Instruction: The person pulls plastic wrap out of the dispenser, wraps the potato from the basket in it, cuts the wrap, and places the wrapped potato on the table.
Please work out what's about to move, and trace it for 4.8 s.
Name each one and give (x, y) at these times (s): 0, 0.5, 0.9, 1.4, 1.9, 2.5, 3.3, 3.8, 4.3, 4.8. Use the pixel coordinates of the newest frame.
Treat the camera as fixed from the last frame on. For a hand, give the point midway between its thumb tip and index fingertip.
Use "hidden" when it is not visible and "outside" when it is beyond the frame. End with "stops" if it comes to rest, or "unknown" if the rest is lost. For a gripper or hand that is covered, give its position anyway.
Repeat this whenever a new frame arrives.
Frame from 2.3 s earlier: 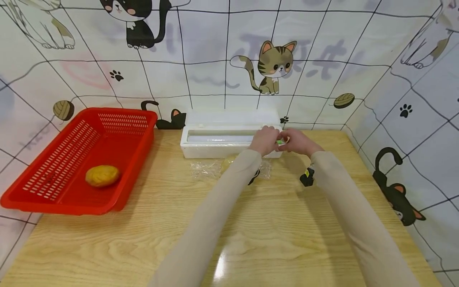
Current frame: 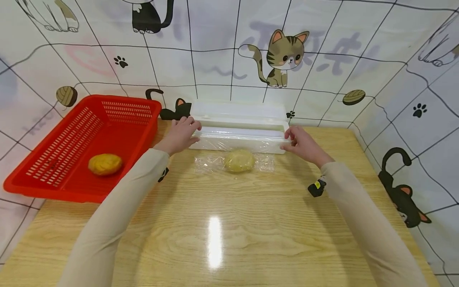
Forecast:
left hand: (202, 137) (202, 138) (202, 138) (202, 140) (205, 143) (206, 143) (211, 148) (213, 149) (211, 152) (211, 158)
right hand: (286, 143) (288, 145) (289, 145) (286, 143) (279, 146) (281, 145) (279, 149) (278, 153) (278, 161) (274, 169)

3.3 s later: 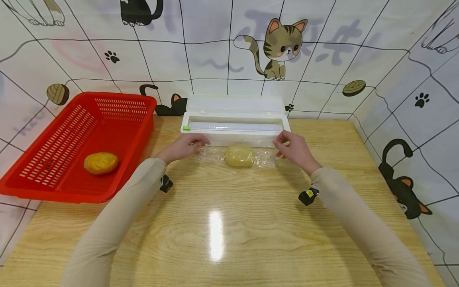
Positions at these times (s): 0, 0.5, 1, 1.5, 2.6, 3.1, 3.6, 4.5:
yellow potato: (239, 155) (239, 155) (239, 155) (239, 155) (239, 155) (238, 154) (240, 161) (242, 166)
clear plastic wrap sheet: (237, 155) (237, 155) (237, 155) (237, 156) (236, 154) (238, 154) (240, 161) (243, 167)
left hand: (208, 145) (210, 145) (209, 149) (209, 155) (214, 158) (236, 152) (238, 155) (245, 160)
right hand: (278, 143) (277, 148) (277, 156) (273, 164) (258, 154) (248, 157) (253, 168) (255, 177)

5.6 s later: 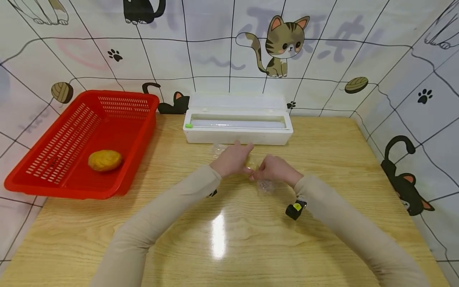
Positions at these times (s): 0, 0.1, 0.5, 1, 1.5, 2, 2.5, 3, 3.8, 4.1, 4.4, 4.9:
clear plastic wrap sheet: (248, 168) (248, 169) (247, 169) (246, 169) (246, 169) (247, 167) (247, 167) (245, 168) (246, 166) (246, 166) (246, 166) (240, 163)
left hand: (255, 164) (255, 164) (254, 162) (253, 161) (255, 163) (254, 163) (253, 162) (254, 161) (254, 163) (253, 161) (252, 160) (244, 164)
right hand: (261, 180) (260, 182) (257, 183) (254, 182) (254, 178) (261, 165) (256, 169) (255, 166) (256, 161) (255, 160) (257, 158) (249, 159)

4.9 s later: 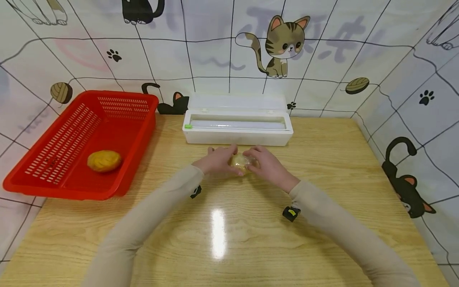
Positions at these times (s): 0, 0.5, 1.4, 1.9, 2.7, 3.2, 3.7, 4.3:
clear plastic wrap sheet: (240, 163) (232, 170) (240, 174) (243, 171) (245, 174) (248, 167) (247, 168) (246, 163)
left hand: (243, 165) (227, 182) (241, 184) (244, 184) (248, 181) (246, 172) (245, 165) (250, 160)

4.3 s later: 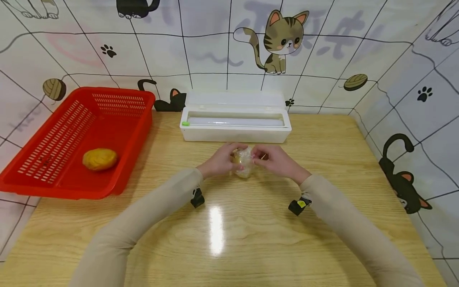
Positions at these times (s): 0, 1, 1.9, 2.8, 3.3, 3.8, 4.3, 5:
left hand: (249, 158) (245, 156) (239, 156) (250, 154) (248, 155) (245, 155) (243, 157) (248, 166)
right hand: (255, 160) (251, 158) (249, 161) (254, 155) (254, 148) (250, 162) (248, 166) (247, 169)

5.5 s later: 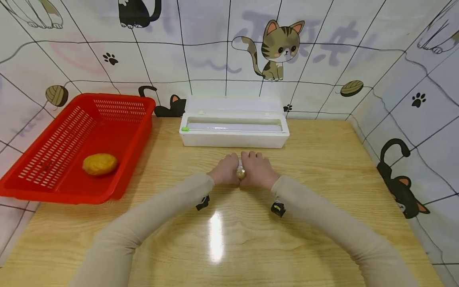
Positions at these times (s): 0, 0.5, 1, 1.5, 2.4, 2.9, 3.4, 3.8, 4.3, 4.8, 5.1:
yellow potato: (241, 171) (239, 170) (240, 168) (244, 169) (242, 164) (237, 163) (238, 162) (237, 164) (232, 171) stops
left hand: (242, 174) (243, 174) (245, 172) (247, 163) (243, 163) (238, 164) (239, 165) (235, 170) (232, 167) (231, 175) (231, 174)
right hand: (244, 173) (243, 172) (247, 172) (249, 172) (246, 164) (242, 161) (240, 164) (237, 165) (237, 165) (238, 171) (239, 176)

